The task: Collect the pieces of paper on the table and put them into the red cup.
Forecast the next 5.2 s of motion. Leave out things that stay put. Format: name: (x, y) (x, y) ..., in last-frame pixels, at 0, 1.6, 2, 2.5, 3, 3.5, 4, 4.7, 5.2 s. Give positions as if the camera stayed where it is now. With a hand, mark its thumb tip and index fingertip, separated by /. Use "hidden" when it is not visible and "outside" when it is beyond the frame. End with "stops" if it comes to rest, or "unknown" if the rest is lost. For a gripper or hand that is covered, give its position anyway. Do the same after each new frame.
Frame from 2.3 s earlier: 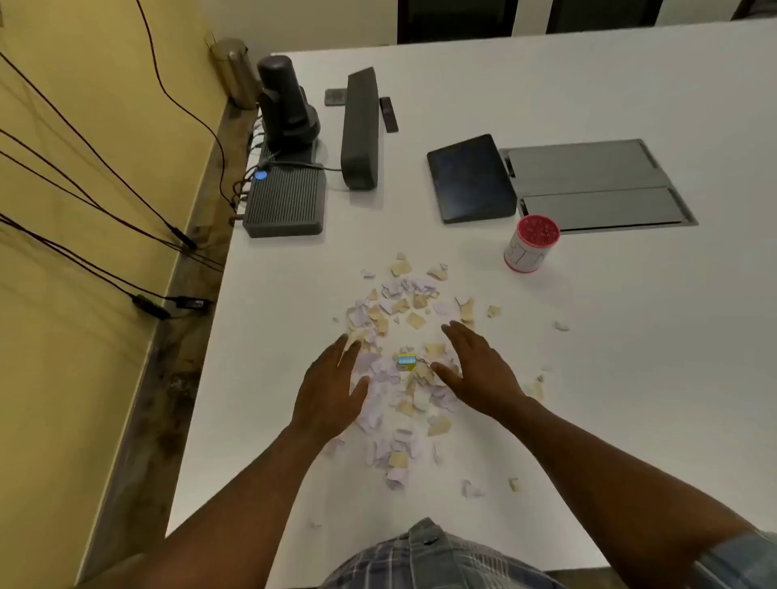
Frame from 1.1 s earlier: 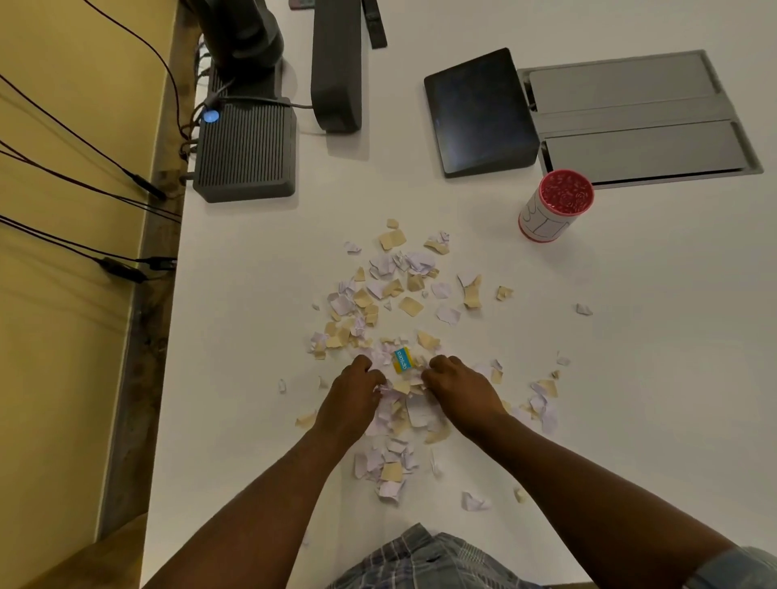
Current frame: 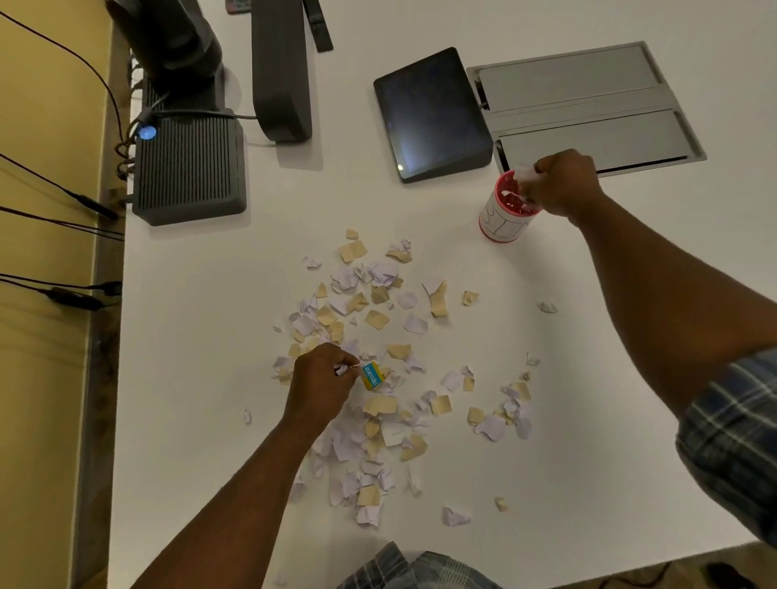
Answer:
blue and yellow paper scrap: (373, 375) (373, 375) (373, 375) (373, 375) (387, 386) (401, 396) hidden hidden hidden
pile of white and tan paper scraps: (370, 376) (370, 376) (370, 376) (360, 378) (368, 398) (373, 417) (389, 399) stops
bunch of paper scraps: (346, 368) hidden (514, 206) (514, 206) (514, 206) (514, 206) (514, 206) hidden hidden
bunch of paper scraps: hidden hidden hidden hidden hidden hidden (425, 386) (529, 178) (510, 198)
bunch of paper scraps: hidden hidden hidden hidden hidden hidden (355, 394) (341, 370) (342, 365)
left hand: (357, 368)/(352, 363) (530, 201)/(525, 193) (478, 203)/(480, 189) (340, 363)/(323, 321) (373, 431)/(348, 370) (369, 439)/(359, 383) (352, 396)/(355, 398) (344, 366)/(346, 362) (351, 363)/(351, 359)
right hand: (521, 183)/(531, 184) (473, 343)/(466, 336) (454, 330)/(452, 315) (367, 388)/(375, 330) (393, 388)/(385, 375) (398, 439)/(383, 391) (431, 384)/(417, 373) (522, 179)/(530, 171) (509, 196)/(527, 178)

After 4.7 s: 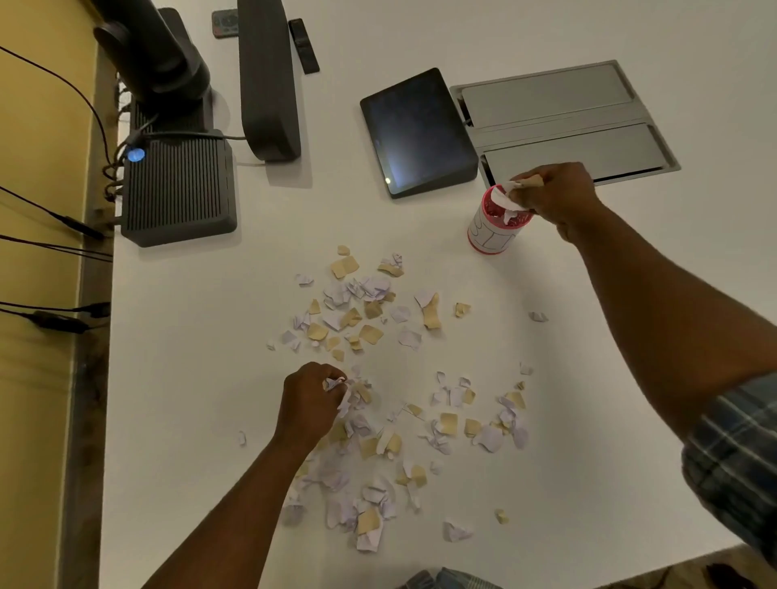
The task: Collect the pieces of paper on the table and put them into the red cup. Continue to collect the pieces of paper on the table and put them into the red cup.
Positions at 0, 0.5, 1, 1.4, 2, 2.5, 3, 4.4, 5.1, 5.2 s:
bunch of paper scraps: (515, 192) (497, 211) (531, 233) hidden hidden hidden hidden hidden hidden hidden
bunch of paper scraps: (336, 386) (337, 381) (450, 291) (530, 198) (518, 209) (511, 217) (511, 217) (511, 217) hidden hidden
bunch of paper scraps: hidden hidden hidden hidden hidden hidden hidden (391, 457) (511, 221) (516, 200)
bunch of paper scraps: hidden hidden hidden hidden hidden hidden hidden (357, 468) (358, 389) (359, 388)
left hand: (340, 383)/(341, 378) (346, 379)/(346, 375) (459, 287)/(459, 292) (521, 196)/(520, 186) (514, 200)/(508, 186) (328, 411)/(326, 392) (315, 560)/(238, 490) (364, 473)/(359, 469) (370, 394)/(362, 386) (370, 392)/(363, 383)
right hand: (508, 193)/(515, 185) (496, 209)/(513, 191) (523, 295)/(517, 296) (464, 362)/(457, 355) (469, 353)/(462, 343) (500, 384)/(521, 356) (459, 545)/(502, 430) (402, 463)/(394, 455) (505, 241)/(510, 228) (515, 208)/(521, 201)

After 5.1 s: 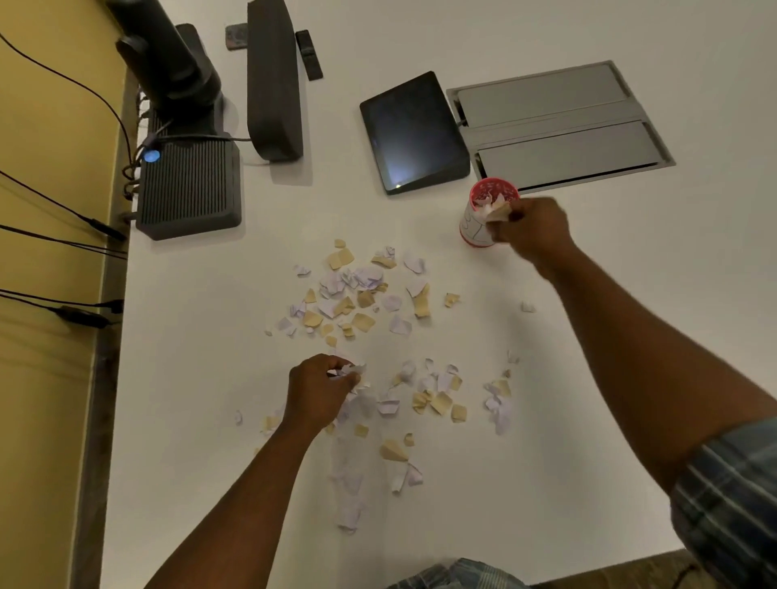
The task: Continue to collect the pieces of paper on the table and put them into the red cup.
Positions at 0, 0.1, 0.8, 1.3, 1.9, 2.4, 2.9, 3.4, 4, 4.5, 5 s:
pile of white and tan paper scraps: (382, 364) (382, 364) (382, 364) (382, 364) (382, 364) (382, 364) (382, 364) (345, 320) (373, 378) (392, 389) (392, 389)
bunch of paper scraps: (494, 211) (499, 191) (488, 201) hidden hidden hidden hidden hidden hidden hidden hidden
bunch of paper scraps: (347, 372) (348, 371) (374, 331) (487, 191) (503, 197) (495, 198) (495, 198) (495, 198) (495, 198) hidden hidden
bunch of paper scraps: hidden hidden hidden hidden hidden hidden hidden hidden (390, 346) (501, 208) hidden
bunch of paper scraps: hidden hidden hidden hidden hidden hidden hidden hidden (352, 364) (350, 351) (351, 342)
left hand: (357, 376)/(350, 368) (358, 373)/(351, 366) (387, 337)/(383, 330) (497, 189)/(486, 185) (505, 201)/(503, 176) (325, 340)/(322, 329) (335, 405)/(263, 359) (358, 356)/(322, 287) (343, 361)/(352, 358) (349, 355)/(355, 345) (352, 344)/(356, 334)
right hand: (487, 230)/(494, 218) (498, 199)/(505, 192) (494, 216)/(506, 191) (461, 324)/(458, 312) (439, 362)/(443, 337) (426, 338)/(440, 302) (391, 322)/(420, 264) (351, 316)/(349, 278) (397, 341)/(385, 338) (493, 213)/(501, 206) (487, 218)/(494, 199)

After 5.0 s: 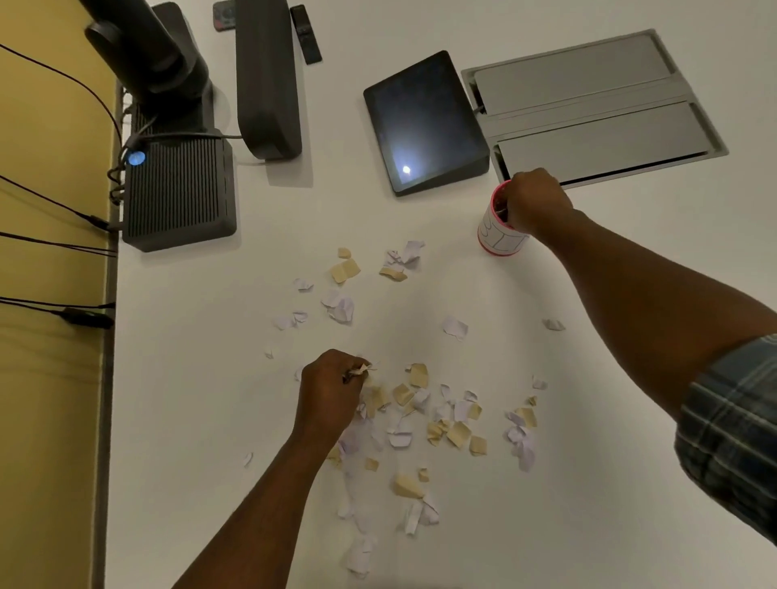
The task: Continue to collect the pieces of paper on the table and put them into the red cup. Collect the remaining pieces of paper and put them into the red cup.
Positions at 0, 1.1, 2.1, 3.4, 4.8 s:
pile of white and tan paper scraps: (407, 410) (407, 410) (407, 410) (407, 410) (367, 416)
bunch of paper scraps: (358, 370) (498, 212) (528, 211) (514, 212) (514, 212)
left hand: (360, 373)/(363, 362) (508, 216)/(505, 209) (508, 208)/(535, 187) (350, 546)/(297, 497) (363, 423)/(364, 422)
right hand: (510, 224)/(518, 202) (512, 306)/(500, 297) (488, 412)/(479, 383) (456, 514)/(482, 426) (389, 430)/(378, 400)

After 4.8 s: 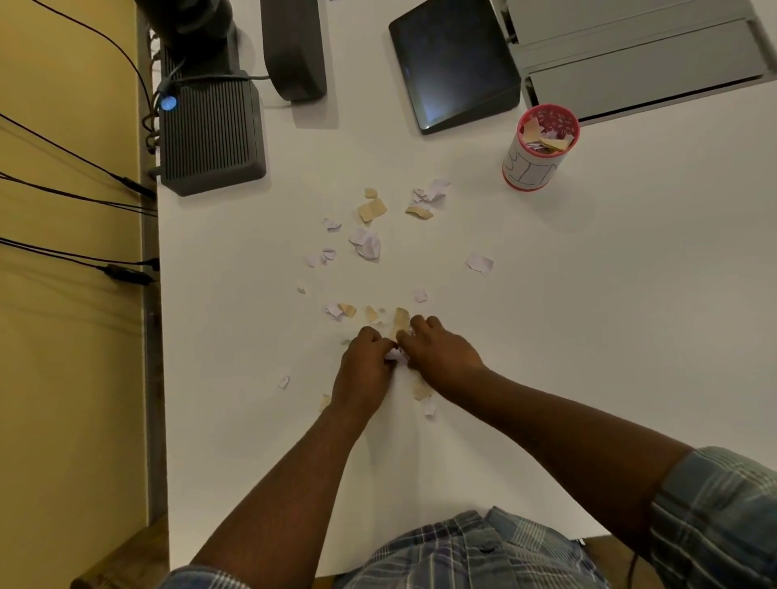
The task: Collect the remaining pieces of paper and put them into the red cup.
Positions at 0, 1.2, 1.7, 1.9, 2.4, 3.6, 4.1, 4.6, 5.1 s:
pile of white and tan paper scraps: (395, 346) (421, 344) stops
bunch of paper scraps: (393, 355) (378, 326) (384, 323) (385, 322) (380, 318) (531, 129) (548, 155) (552, 141) (544, 135)
left hand: (391, 350)/(392, 350) (381, 327)/(374, 322) (388, 323)/(383, 317) (389, 323)/(385, 320) (387, 319)/(383, 314) (546, 135)/(534, 129) (561, 145)/(549, 128) (561, 130)/(567, 109) (331, 311)/(326, 294)
right hand: (416, 357)/(405, 330) (541, 147)/(544, 123) (544, 137)/(533, 111) (560, 127)/(553, 88) (536, 143)/(541, 125) (487, 281)/(482, 262) (475, 306)/(479, 277) (480, 307)/(475, 282) (468, 298)/(465, 269)

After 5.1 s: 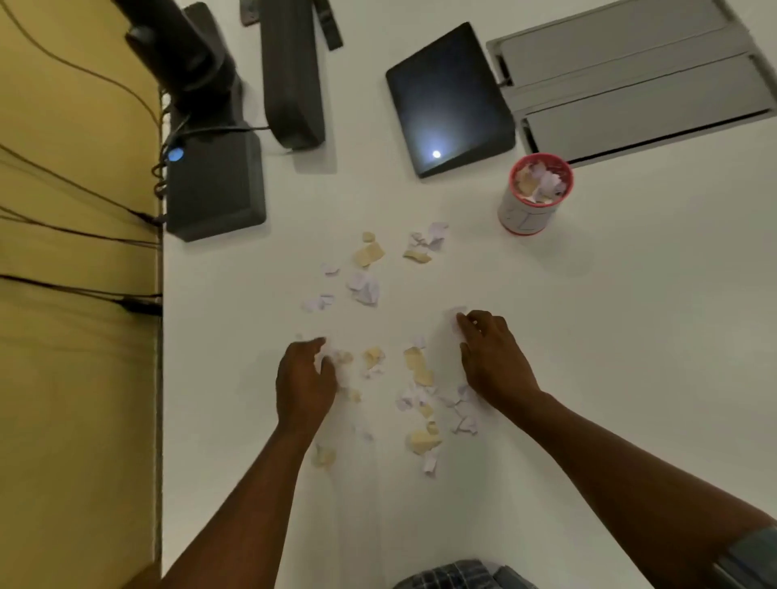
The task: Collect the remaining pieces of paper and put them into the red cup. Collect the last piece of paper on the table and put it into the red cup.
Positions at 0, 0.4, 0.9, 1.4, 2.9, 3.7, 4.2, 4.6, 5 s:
pile of white and tan paper scraps: (413, 389) (413, 389) (413, 389) (413, 377) (397, 419) (398, 427) (405, 406) (406, 400) (403, 410)
bunch of paper scraps: hidden hidden hidden hidden hidden hidden hidden (387, 417) (359, 401)
left hand: (326, 360)/(322, 342) (313, 355)/(283, 340) (344, 268)/(330, 254) (387, 355)/(391, 347) (375, 447)/(373, 428) (378, 504)/(331, 452) (411, 436)/(390, 385) (375, 420)/(383, 421) (354, 414)/(350, 420)
right hand: (468, 346)/(465, 315) (428, 317)/(430, 283) (402, 251)/(407, 225) (402, 329)/(402, 323) (417, 417)/(409, 379) (424, 483)/(431, 393) (428, 445)/(417, 425) (432, 443)/(425, 437) (454, 396)/(451, 397)

